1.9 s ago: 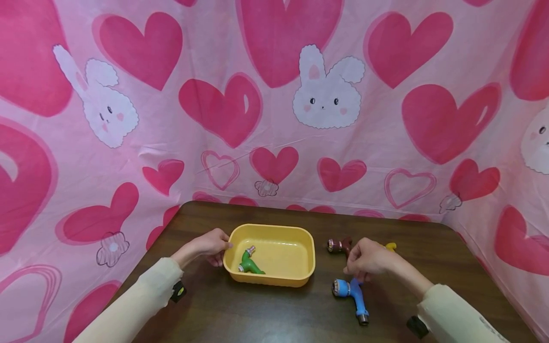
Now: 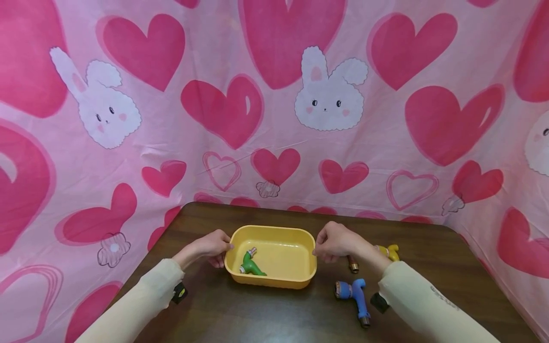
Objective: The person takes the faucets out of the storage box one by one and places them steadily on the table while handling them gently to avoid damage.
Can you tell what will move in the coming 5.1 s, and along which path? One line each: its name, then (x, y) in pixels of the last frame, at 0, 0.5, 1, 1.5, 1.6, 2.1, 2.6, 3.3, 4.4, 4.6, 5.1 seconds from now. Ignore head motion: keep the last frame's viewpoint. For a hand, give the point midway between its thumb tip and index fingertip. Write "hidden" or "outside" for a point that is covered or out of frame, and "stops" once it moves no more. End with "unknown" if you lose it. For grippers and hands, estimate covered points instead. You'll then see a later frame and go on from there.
right hand: (317, 257) (306, 255) (298, 256) (295, 255) (295, 255) (291, 255) (285, 254) (273, 258) (262, 265) (259, 268) (257, 272)

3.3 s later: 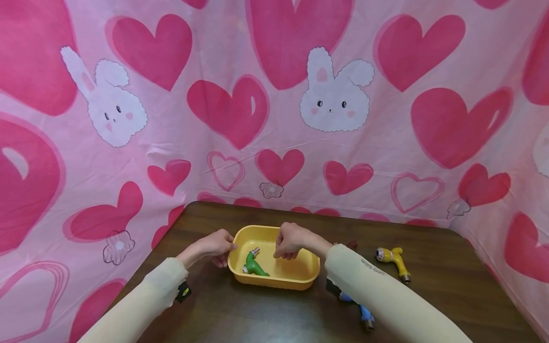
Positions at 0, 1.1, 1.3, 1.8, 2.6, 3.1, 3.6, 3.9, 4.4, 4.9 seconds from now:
green faucet: (253, 266) (253, 266) (253, 266) (253, 264) (256, 264) (259, 264) (265, 263) stops
right hand: (276, 259) (265, 266) (262, 269) (260, 272) (263, 273) (265, 272) (270, 270) stops

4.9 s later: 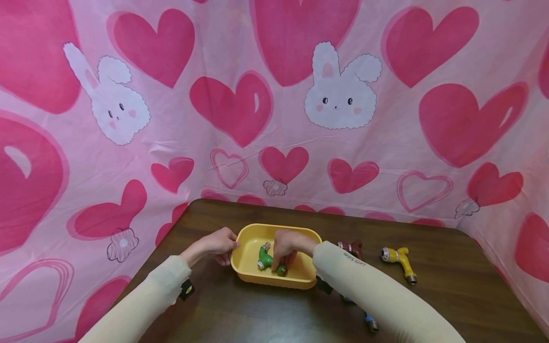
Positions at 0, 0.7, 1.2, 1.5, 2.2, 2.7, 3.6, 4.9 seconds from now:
green faucet: (269, 261) (273, 260) (274, 260) (276, 259) (277, 258) (278, 258) (284, 257) (294, 256)
right hand: (274, 268) (278, 268) (279, 267) (281, 267) (284, 267) (284, 267) (290, 266) (300, 266)

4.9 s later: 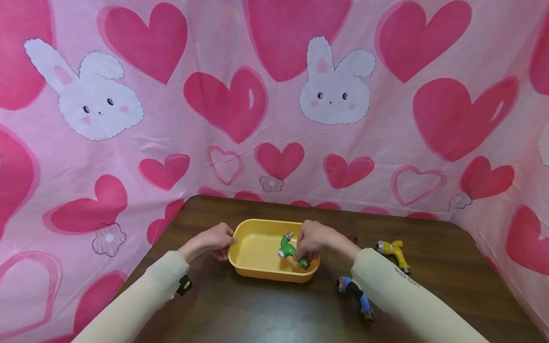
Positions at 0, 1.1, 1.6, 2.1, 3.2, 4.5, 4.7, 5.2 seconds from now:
green faucet: (290, 251) (294, 254) (298, 254) (301, 256) (311, 261) (321, 262) (324, 263) (326, 265)
right hand: (296, 260) (301, 265) (305, 265) (309, 267) (318, 274) (329, 277) (331, 279) (333, 281)

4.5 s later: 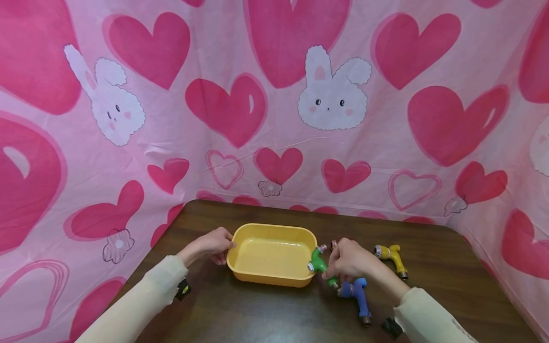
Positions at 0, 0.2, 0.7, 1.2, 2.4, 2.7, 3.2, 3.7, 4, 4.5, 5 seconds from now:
green faucet: (320, 265) (322, 266) (325, 268) (329, 269) (343, 274) (345, 274) (350, 277) (356, 281) (361, 283) (367, 286) (374, 289)
right hand: (328, 280) (330, 281) (332, 283) (338, 285) (352, 291) (354, 292) (358, 295) (366, 298) (371, 301) (377, 303) (383, 305)

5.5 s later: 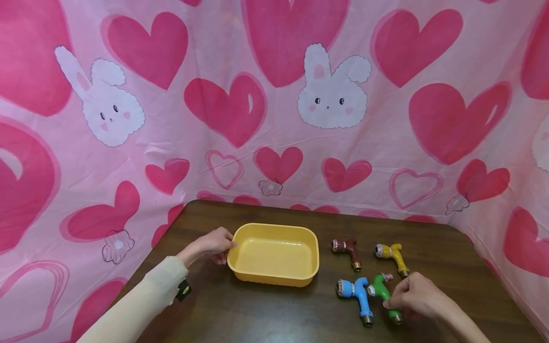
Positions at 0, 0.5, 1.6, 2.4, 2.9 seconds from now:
green faucet: (383, 293) (390, 295) (402, 301) (404, 303) hidden
right hand: (393, 309) (398, 311) (410, 319) (413, 321) unknown

